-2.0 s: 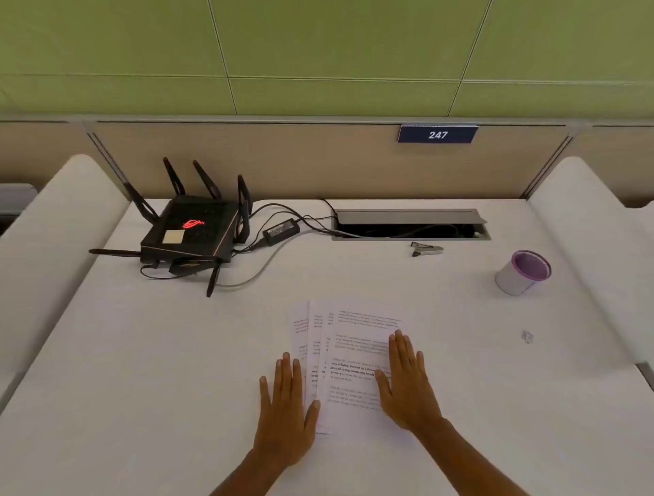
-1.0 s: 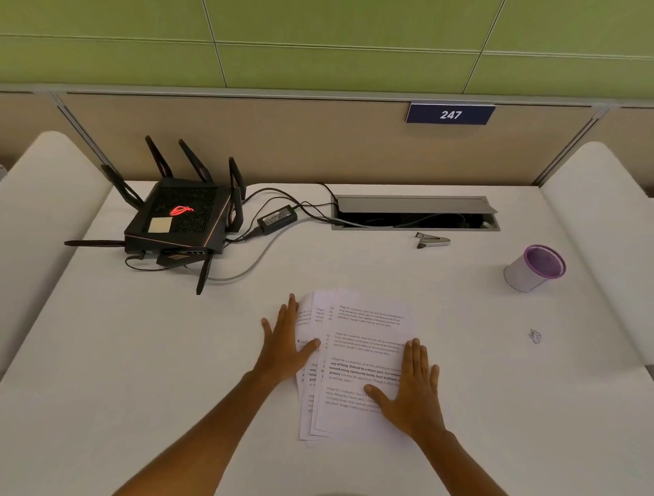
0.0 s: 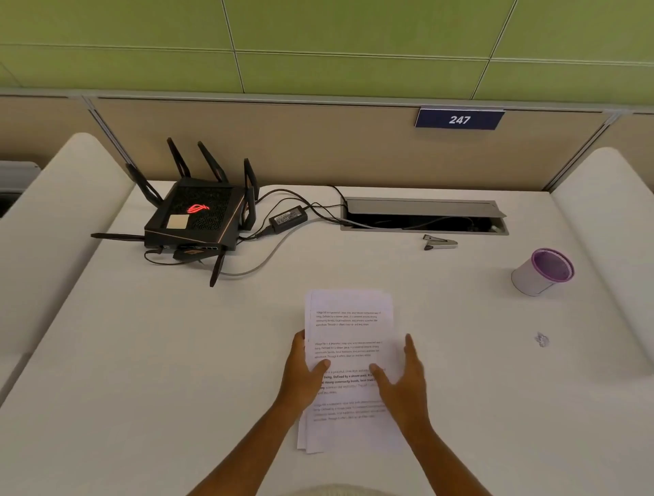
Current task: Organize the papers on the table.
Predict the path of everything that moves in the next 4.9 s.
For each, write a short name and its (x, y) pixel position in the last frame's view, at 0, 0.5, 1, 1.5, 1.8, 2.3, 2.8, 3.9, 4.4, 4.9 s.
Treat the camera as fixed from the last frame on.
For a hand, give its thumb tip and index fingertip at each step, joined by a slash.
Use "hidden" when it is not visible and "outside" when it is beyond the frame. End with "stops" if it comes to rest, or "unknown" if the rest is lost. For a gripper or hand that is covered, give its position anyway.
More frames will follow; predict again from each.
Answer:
stack of printed white papers: (350, 368) (353, 357) (362, 336) (361, 331) (329, 323) (321, 315) (354, 330) (355, 345) (322, 316) (354, 322)
left hand: (327, 358)/(314, 332) (329, 342)/(319, 322) (334, 328)/(313, 308) (333, 337)/(323, 322) (303, 328)/(302, 322) (304, 330)/(299, 315) (285, 322)/(275, 303) (300, 336)/(297, 332) (274, 339)/(269, 327) (288, 344)/(281, 326)
right hand: (371, 366)/(409, 337) (380, 340)/(399, 322) (387, 330)/(391, 316) (383, 343)/(386, 325) (387, 355)/(387, 344) (376, 358)/(381, 335) (406, 338)/(409, 330) (405, 353)/(408, 344) (390, 343)/(388, 327) (388, 331)/(387, 318)

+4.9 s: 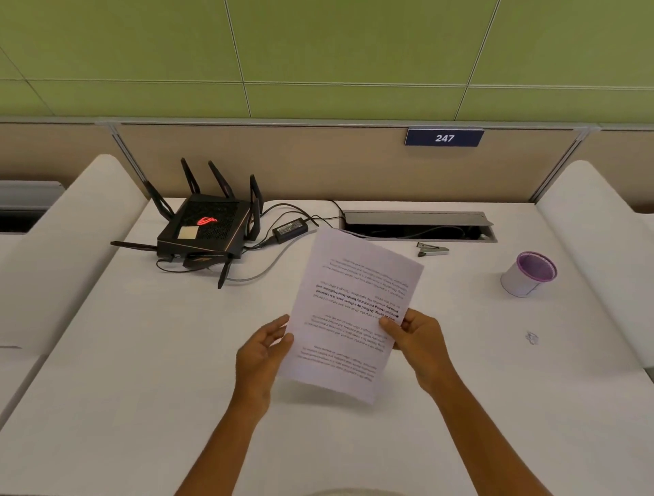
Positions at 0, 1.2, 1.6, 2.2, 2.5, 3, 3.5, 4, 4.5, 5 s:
stack of printed white papers: (350, 314) (346, 317) (317, 293) (351, 317) (346, 323) (344, 342) (347, 333) (358, 357) (370, 361) (363, 345)
left hand: (290, 335)/(284, 318) (312, 318)/(313, 314) (292, 314)/(287, 297) (280, 320)/(274, 308) (289, 325)/(282, 319) (295, 352)/(289, 345) (294, 362)/(277, 344) (332, 314)/(331, 296) (341, 309)/(346, 311) (330, 297)/(338, 300)
right hand: (382, 321)/(381, 310) (383, 335)/(380, 325) (384, 337)/(382, 323) (404, 315)/(404, 307) (398, 324)/(398, 317) (393, 349)/(391, 340) (399, 306)/(392, 305) (384, 308)/(377, 304) (392, 313)/(388, 312) (414, 267)/(418, 264)

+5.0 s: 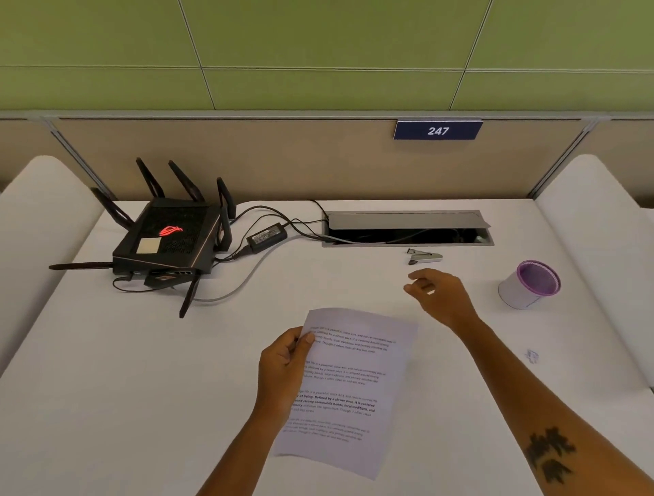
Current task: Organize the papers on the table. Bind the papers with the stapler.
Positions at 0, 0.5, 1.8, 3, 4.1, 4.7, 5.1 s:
stack of printed white papers: (345, 391) (343, 377) (332, 411) (311, 481) (306, 492) (312, 483) (317, 466)
small metal stapler: (424, 256) (421, 254) (363, 310) (340, 372) (341, 382) (342, 375) (346, 352)
left hand: (307, 333)/(316, 335) (314, 323)/(322, 324) (317, 350)/(326, 354) (314, 395)/(317, 398) (349, 410)/(341, 385) (344, 392)/(341, 381) (332, 384)/(324, 356)
right hand: (405, 288)/(409, 282) (410, 267)/(419, 238) (351, 326)/(342, 306) (331, 396)/(323, 366) (337, 397)/(326, 387) (337, 386)/(335, 376) (340, 379)/(319, 343)

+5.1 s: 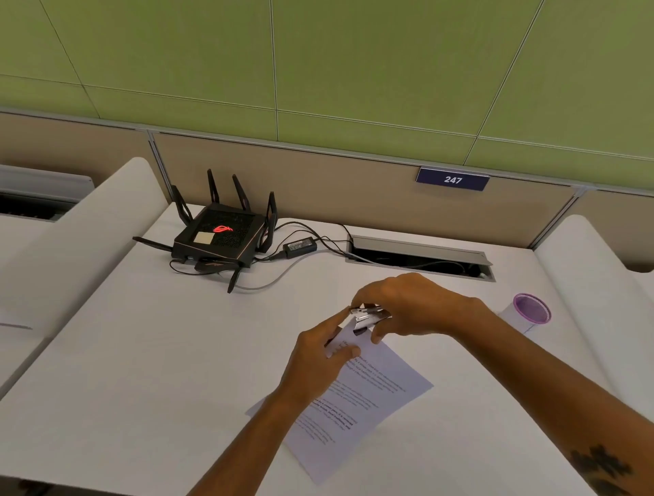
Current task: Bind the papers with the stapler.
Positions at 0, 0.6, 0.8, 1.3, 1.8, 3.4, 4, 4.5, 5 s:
stack of printed white papers: (339, 401) (341, 384) (342, 378) (354, 376) (341, 376) (328, 390) (347, 344) (353, 316) (354, 322)
small metal stapler: (371, 316) (388, 297) (379, 329) (366, 349) (408, 325) (401, 319) (398, 310) (375, 317) (439, 326)
left hand: (356, 341)/(354, 316) (340, 316)/(337, 313) (340, 314)/(338, 309) (350, 308)/(341, 288) (346, 299)/(332, 262) (342, 276)/(328, 243) (379, 356)/(350, 291) unknown
right hand: (365, 335)/(351, 307) (367, 308)/(374, 293) (350, 331)/(363, 320) (339, 347)/(350, 307) (379, 310)/(371, 305) (367, 307)/(361, 314) (369, 295)/(364, 301) (348, 299)/(352, 289) (409, 313)/(420, 296)

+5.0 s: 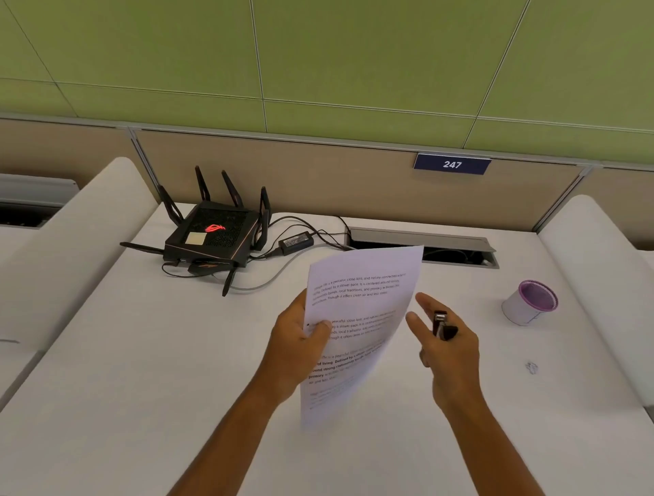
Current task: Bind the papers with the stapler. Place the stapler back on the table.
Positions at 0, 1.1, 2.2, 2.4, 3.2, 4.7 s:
stack of printed white papers: (353, 329) (346, 332) (330, 298) stops
small metal stapler: (443, 326) (409, 335) (375, 301) (373, 301) (408, 287) (423, 270)
left hand: (329, 316)/(331, 288) (315, 330)/(309, 302) (307, 298)/(296, 276) (306, 298)/(297, 279) (327, 321)/(311, 297) (346, 324)/(327, 303)
right hand: (411, 313)/(423, 295) (388, 330)/(388, 329) (361, 299)/(365, 300) (360, 297)/(364, 300) (407, 292)/(408, 284) (422, 303)/(435, 283)

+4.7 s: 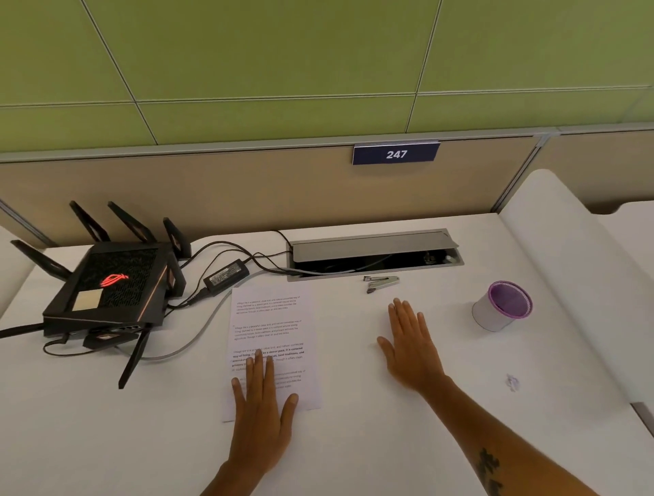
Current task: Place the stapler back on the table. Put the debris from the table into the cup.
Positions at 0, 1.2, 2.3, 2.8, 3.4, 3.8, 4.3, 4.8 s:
small crumpled paper debris: (512, 382) (512, 382) (506, 382) (521, 366) (540, 344) (516, 304) (505, 309) (505, 309)
left hand: (291, 392)/(269, 359) (435, 437)/(404, 389) (427, 427)/(407, 387) stops
right hand: (383, 335)/(395, 305) (534, 408)/(556, 377) (523, 396)/(511, 383) (532, 405)/(514, 394) (544, 347)/(546, 337) (530, 295)/(531, 286) (530, 291)/(520, 289) (539, 350)/(537, 345)

